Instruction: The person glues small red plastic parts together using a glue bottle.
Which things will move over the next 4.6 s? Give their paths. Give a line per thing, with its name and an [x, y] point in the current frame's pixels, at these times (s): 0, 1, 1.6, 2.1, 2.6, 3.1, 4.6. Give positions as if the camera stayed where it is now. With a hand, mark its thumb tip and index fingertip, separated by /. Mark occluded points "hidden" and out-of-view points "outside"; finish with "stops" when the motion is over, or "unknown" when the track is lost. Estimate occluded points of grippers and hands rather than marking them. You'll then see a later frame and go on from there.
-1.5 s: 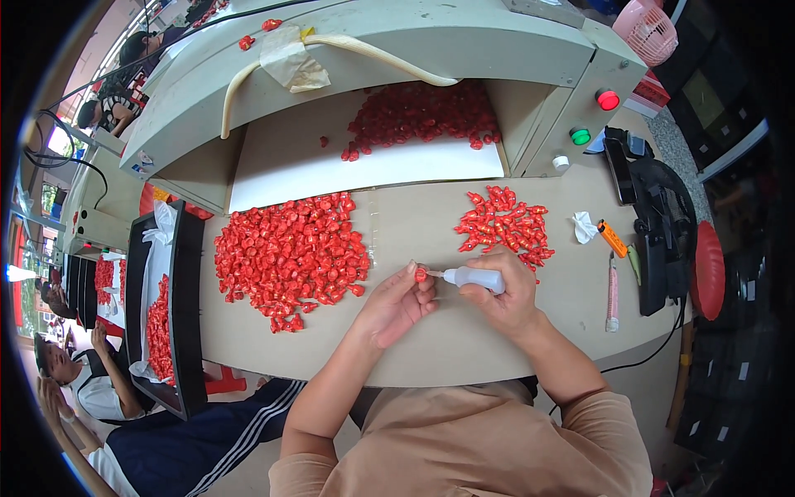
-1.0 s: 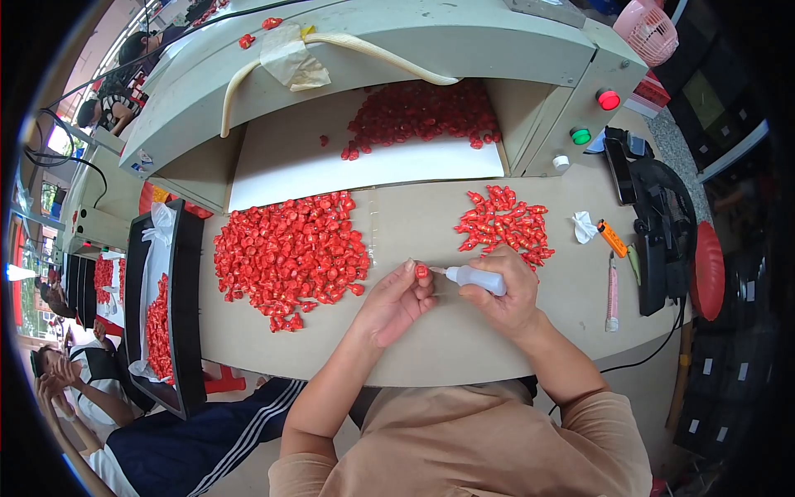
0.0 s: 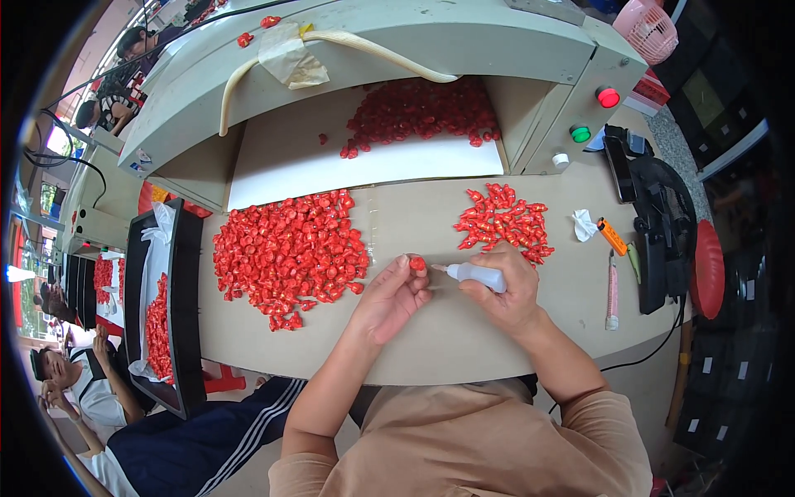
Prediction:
small white glue bottle: [477, 275] [470, 276] [470, 276] [470, 278] [476, 272] [486, 182] [478, 257]
left hand: [403, 258]/[417, 265] [409, 262]/[417, 268] [410, 263]/[417, 270] [409, 263]/[416, 270] [409, 263]/[416, 267] [392, 253]/[408, 251] [403, 262]/[416, 251]
right hand: [454, 289]/[476, 264] [447, 293]/[468, 264] [448, 291]/[468, 263] [448, 292]/[469, 266] [456, 283]/[476, 260] [463, 190]/[468, 181] [445, 259]/[438, 247]

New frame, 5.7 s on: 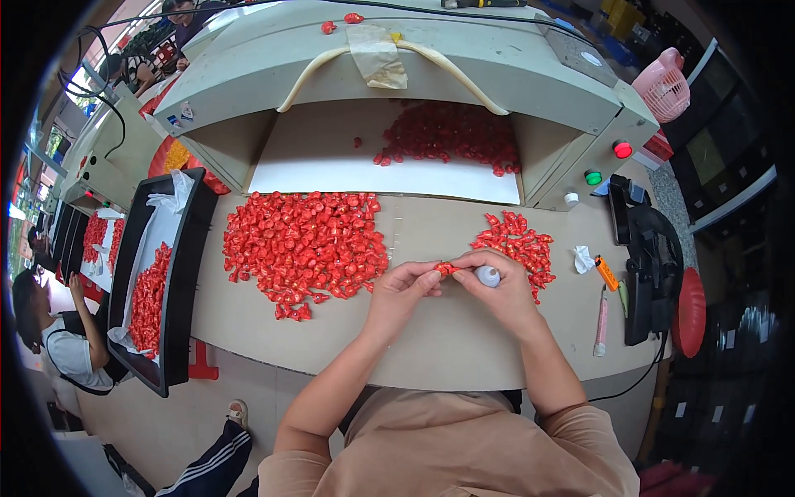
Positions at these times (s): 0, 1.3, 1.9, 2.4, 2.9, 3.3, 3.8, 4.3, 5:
small white glue bottle: [488, 276] [474, 284] [483, 283] [473, 284] [475, 285] [474, 285] [475, 285] [478, 280] [482, 272]
left hand: [433, 273]/[438, 264] [427, 286]/[430, 279] [433, 284]/[436, 280] [425, 286]/[429, 281] [430, 287]/[432, 280] [429, 286]/[431, 281] [429, 286]/[432, 280] [429, 286]/[432, 280] [433, 274]/[434, 268]
right hand: [460, 276]/[458, 266] [446, 288]/[444, 280] [455, 286]/[454, 278] [447, 285]/[446, 276] stops

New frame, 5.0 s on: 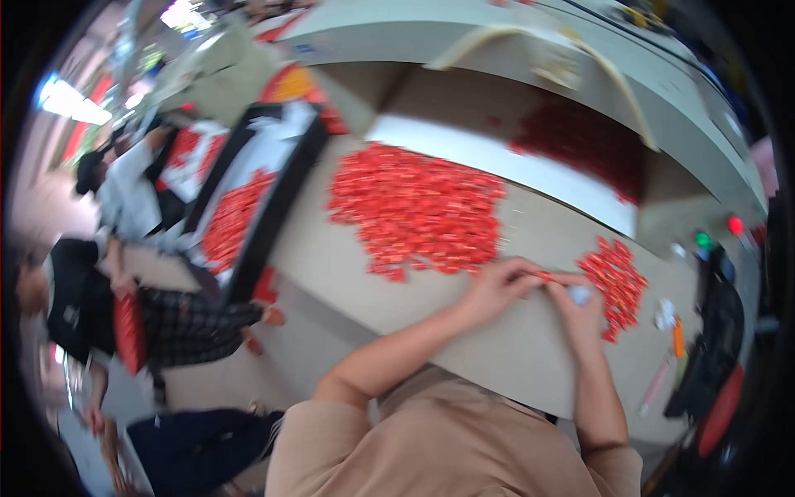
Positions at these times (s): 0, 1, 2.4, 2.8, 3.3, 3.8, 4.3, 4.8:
small white glue bottle: [579, 294] [585, 287] [579, 307] [524, 320] [512, 312] stops
tapered red plastic part: [542, 276] [530, 261] hidden hidden hidden hidden hidden hidden
rounded red plastic part: [548, 278] [538, 257] hidden hidden hidden hidden hidden hidden
left hand: [536, 280]/[538, 274] [512, 251]/[524, 258] [521, 297]/[520, 290] [475, 303]/[472, 306] [487, 297]/[483, 300] stops
right hand: [553, 285]/[554, 280] [568, 276]/[568, 268] [564, 296]/[563, 286] [501, 321]/[496, 310] [485, 315]/[491, 314] [487, 314]/[495, 313] [488, 317]/[492, 317] [491, 312]/[501, 312]

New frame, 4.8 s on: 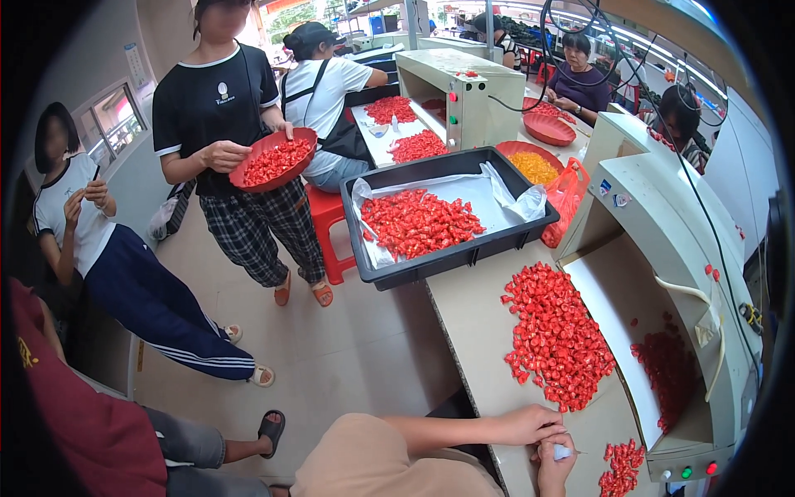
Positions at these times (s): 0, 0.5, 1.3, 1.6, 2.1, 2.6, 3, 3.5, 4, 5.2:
small white glue bottle: [562, 451] [562, 451] [559, 449] [560, 451] [546, 447] [552, 441] [570, 444] [582, 439] [619, 451] [624, 472]
left hand: [560, 431]/[553, 430] [561, 430]/[554, 429] [560, 429]/[552, 429] [551, 433]/[549, 431] [548, 418]/[542, 422] [565, 409]/[563, 408] [629, 342]/[630, 335] [621, 352]/[625, 342] [622, 403]/[622, 401] [601, 423]/[604, 429]
right hand: [545, 440]/[549, 445] [545, 440]/[547, 445] [543, 440]/[546, 443] [537, 441]/[540, 444] [533, 443]/[537, 442] [540, 443]/[551, 434] [556, 447]/[566, 440] [571, 442]/[576, 434] [621, 454]/[618, 445] [623, 470]/[625, 470]

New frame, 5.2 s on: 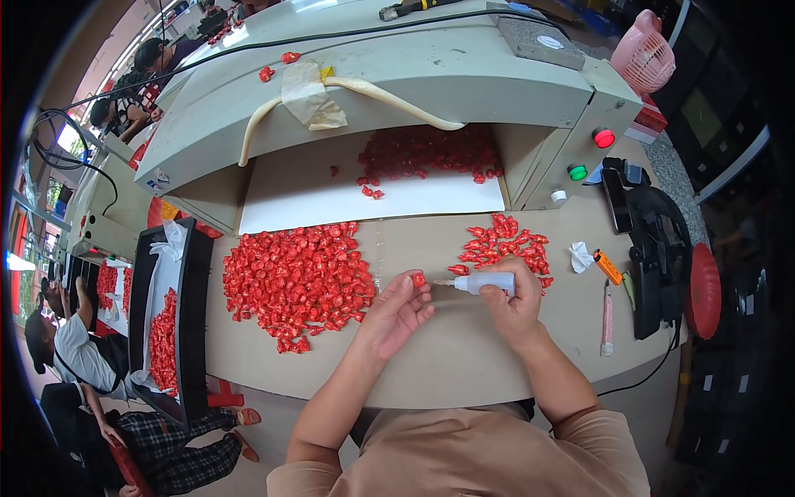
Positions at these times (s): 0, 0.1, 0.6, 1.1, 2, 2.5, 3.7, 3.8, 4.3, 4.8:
small white glue bottle: [486, 283] [483, 284] [474, 286] [473, 286] [477, 284] [477, 285] [488, 263] [473, 246] [393, 191] [482, 248]
tapered red plastic part: [419, 280] [417, 279] [420, 282] [421, 282] [423, 280] [422, 279] [413, 269] [409, 268] [407, 266] [413, 262]
left hand: [405, 279]/[418, 274] [405, 278]/[418, 275] [408, 276]/[419, 282] [410, 277]/[420, 284] [409, 279]/[422, 278] [407, 277]/[420, 273] [402, 272]/[410, 265] [397, 269]/[411, 266] [390, 266]/[407, 267] [397, 268]/[414, 260]
right hand: [477, 291]/[489, 275] [473, 290]/[486, 275] [459, 295]/[475, 277] [459, 295]/[473, 278] [459, 294]/[477, 274] [460, 294]/[477, 275] [482, 263]/[490, 262] [468, 249]/[474, 249] [385, 195]/[383, 187] [446, 250]/[446, 242]

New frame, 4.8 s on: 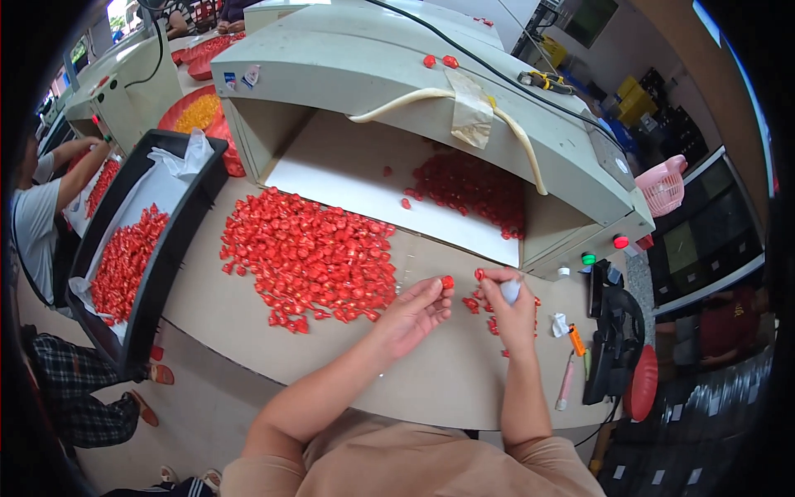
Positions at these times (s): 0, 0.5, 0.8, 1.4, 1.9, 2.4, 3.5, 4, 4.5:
small white glue bottle: [509, 291] [492, 316] [485, 317] [491, 318] [483, 325] [482, 318] [467, 326] stops
tapered red plastic part: [447, 282] [453, 294] [452, 297] [452, 302] [449, 313] [444, 308] [432, 313] stops
rounded red plastic part: [479, 273] [468, 295] [460, 298] [460, 304] [454, 313] [452, 307] [437, 314] stops
left hand: [433, 282]/[446, 281] [442, 294]/[450, 293] [443, 295]/[449, 293] [445, 304]/[450, 297] [440, 312]/[440, 310] [440, 312]/[440, 308] [426, 314]/[427, 309] stops
right hand: [479, 282]/[479, 276] [474, 307]/[478, 295] [466, 309]/[468, 297] [466, 314]/[468, 304] [456, 319]/[458, 313] [457, 315]/[456, 311] [442, 323]/[443, 314] stops

